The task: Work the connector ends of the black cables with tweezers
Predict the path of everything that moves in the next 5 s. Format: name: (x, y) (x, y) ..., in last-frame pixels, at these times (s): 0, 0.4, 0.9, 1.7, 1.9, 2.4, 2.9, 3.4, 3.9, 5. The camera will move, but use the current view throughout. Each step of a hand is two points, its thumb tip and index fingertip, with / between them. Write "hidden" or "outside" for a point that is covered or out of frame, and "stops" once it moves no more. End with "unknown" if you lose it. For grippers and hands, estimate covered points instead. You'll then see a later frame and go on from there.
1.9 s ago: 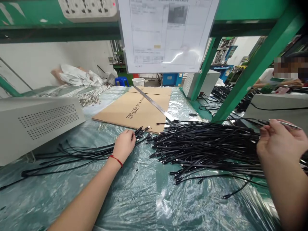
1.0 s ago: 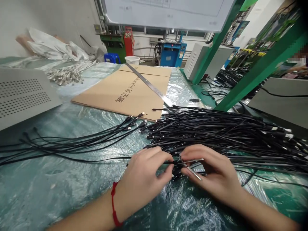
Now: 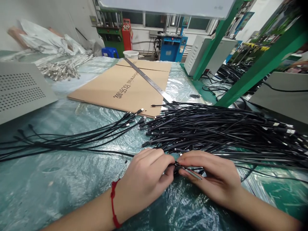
metal clipper-style tweezers: (191, 171) (195, 161) (197, 160) (198, 173) (195, 171) (193, 173) (195, 162) (194, 166) (192, 175) (196, 161)
right hand: (182, 171)/(180, 165) (186, 164)/(187, 155) (186, 164)/(187, 154) (188, 173)/(188, 164) (186, 171)/(185, 163) (184, 172)/(182, 165) (186, 164)/(187, 155) (185, 168)/(185, 160) (185, 175)/(182, 166) (186, 163)/(187, 154)

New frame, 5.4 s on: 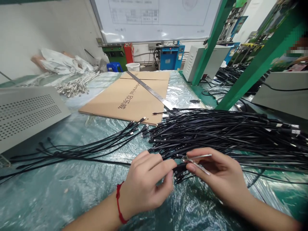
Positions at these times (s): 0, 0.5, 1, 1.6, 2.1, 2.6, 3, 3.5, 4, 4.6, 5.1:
metal clipper-style tweezers: (197, 162) outside outside (190, 169) (188, 171) (188, 174) (186, 154) (187, 176) (186, 175) (189, 165) (218, 123)
black USB cable: (107, 162) (230, 110) hidden hidden hidden hidden hidden hidden hidden hidden hidden
black USB cable: hidden (74, 155) (86, 157) (118, 161) (120, 162) (119, 163) (118, 162) (116, 166) (116, 166) (116, 168) (155, 146)
left hand: (170, 171)/(177, 168) (138, 134)/(139, 134) (145, 140)/(150, 137) (170, 167)/(174, 167) (171, 169)/(175, 171) (172, 172)/(176, 174) (170, 170)/(180, 165) (166, 170)/(172, 172) (165, 170)/(171, 175) (174, 169)/(175, 164) (141, 131)/(143, 134)
right hand: (186, 165)/(188, 157) outside/(297, 100) (288, 110)/(263, 107) (183, 171)/(181, 163) (182, 173)/(179, 164) (183, 174)/(178, 168) (181, 160)/(179, 156) (183, 175)/(177, 167) (183, 176)/(176, 170) (180, 167)/(179, 159) (212, 125)/(214, 123)

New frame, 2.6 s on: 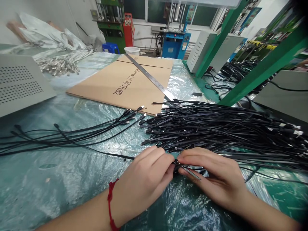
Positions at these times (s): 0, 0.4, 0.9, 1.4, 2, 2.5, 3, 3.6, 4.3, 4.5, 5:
metal clipper-style tweezers: (190, 170) (189, 148) (190, 172) (189, 171) (191, 160) (228, 117) outside (199, 145) (189, 162) stops
black USB cable: (111, 154) (110, 153) (107, 157) (107, 158) (107, 160) (153, 138) (236, 112) hidden hidden hidden hidden
black USB cable: hidden hidden hidden hidden hidden (47, 144) (45, 146) (87, 153) (89, 153) stops
left hand: (172, 166)/(176, 169) (170, 165)/(182, 160) (165, 164)/(171, 167) (164, 165)/(170, 170) (174, 164)/(176, 158) (138, 120)/(140, 124) (131, 122)/(134, 123) (172, 157)/(173, 155) (169, 159)/(171, 163) (168, 158)/(169, 164) (168, 160)/(165, 167)
right hand: (183, 170)/(180, 163) (183, 154)/(180, 150) (184, 171)/(180, 163) (184, 172)/(178, 166) (181, 162)/(181, 153) (221, 119)/(222, 116) (305, 103)/outside (193, 153)/(192, 143) (184, 166)/(181, 157) (183, 166)/(180, 157) (181, 164)/(178, 159)

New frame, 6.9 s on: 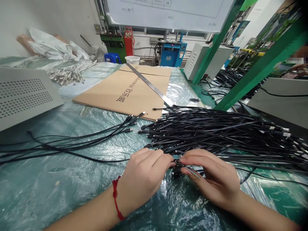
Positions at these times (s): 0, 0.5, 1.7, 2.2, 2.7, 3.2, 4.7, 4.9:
metal clipper-style tweezers: (190, 169) (189, 153) (188, 146) (185, 151) (192, 166) (189, 168) (267, 109) (207, 149)
black USB cable: (98, 160) (100, 164) (95, 165) (97, 171) (96, 172) (95, 173) hidden hidden
left hand: (172, 162)/(173, 164) (170, 162)/(176, 160) (169, 156)/(168, 143) (172, 166)/(179, 162) (171, 166)/(177, 165) (170, 168)/(177, 167) (175, 159)/(172, 161) (175, 164)/(175, 164)
right hand: (185, 168)/(183, 163) (184, 156)/(184, 150) (186, 149)/(184, 145) (184, 155)/(181, 151) (183, 170)/(184, 162) (182, 170)/(181, 163) (246, 113)/(254, 108) (194, 150)/(197, 142)

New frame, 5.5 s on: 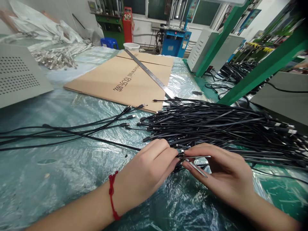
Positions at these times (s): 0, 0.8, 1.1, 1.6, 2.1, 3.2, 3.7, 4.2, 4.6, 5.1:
metal clipper-style tweezers: (195, 162) (202, 153) (200, 144) (198, 168) (194, 168) (204, 147) (204, 147) (204, 146) (205, 146) (197, 164)
black USB cable: (110, 142) (110, 141) (111, 143) (110, 147) (111, 148) (111, 149) (226, 111) hidden hidden hidden
black USB cable: hidden hidden hidden hidden hidden hidden (34, 143) (38, 146) (84, 153) (97, 154)
left hand: (177, 159)/(182, 157) (178, 163)/(181, 161) (173, 160)/(183, 152) (169, 159)/(180, 156) (171, 160)/(179, 159) (173, 151)/(177, 147) (118, 125)/(117, 127) (128, 120)/(128, 123) (168, 150)/(171, 150) (171, 158)/(178, 158)
right hand: (186, 163)/(186, 156) (190, 155)/(192, 149) (188, 149)/(189, 142) (187, 167)/(188, 160) (186, 164)/(185, 161) (192, 149)/(193, 142) (303, 93)/(303, 110) unknown

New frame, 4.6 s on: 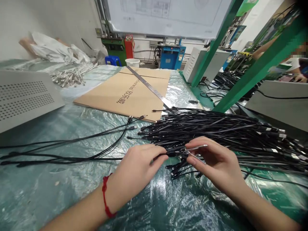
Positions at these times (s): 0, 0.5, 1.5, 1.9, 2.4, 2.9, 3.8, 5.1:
metal clipper-style tweezers: (196, 151) (189, 168) (190, 169) (191, 159) (193, 157) (195, 161) (189, 174) (190, 172)
black USB cable: (94, 160) (104, 161) (105, 162) (106, 160) (108, 160) (107, 160) (104, 161) (104, 160)
left hand: (165, 156)/(168, 156) (168, 163)/(173, 163) (169, 166)/(176, 166) (171, 165)/(176, 163) (173, 166)/(177, 162) (173, 165)/(176, 162) (170, 167)/(177, 167) (167, 166)/(174, 164)
right hand: (187, 157)/(186, 147) (181, 173)/(180, 161) (182, 169)/(180, 162) (181, 162)/(182, 151) (183, 163)/(184, 152) (185, 166)/(186, 156) (182, 172)/(179, 166) (181, 173)/(179, 164)

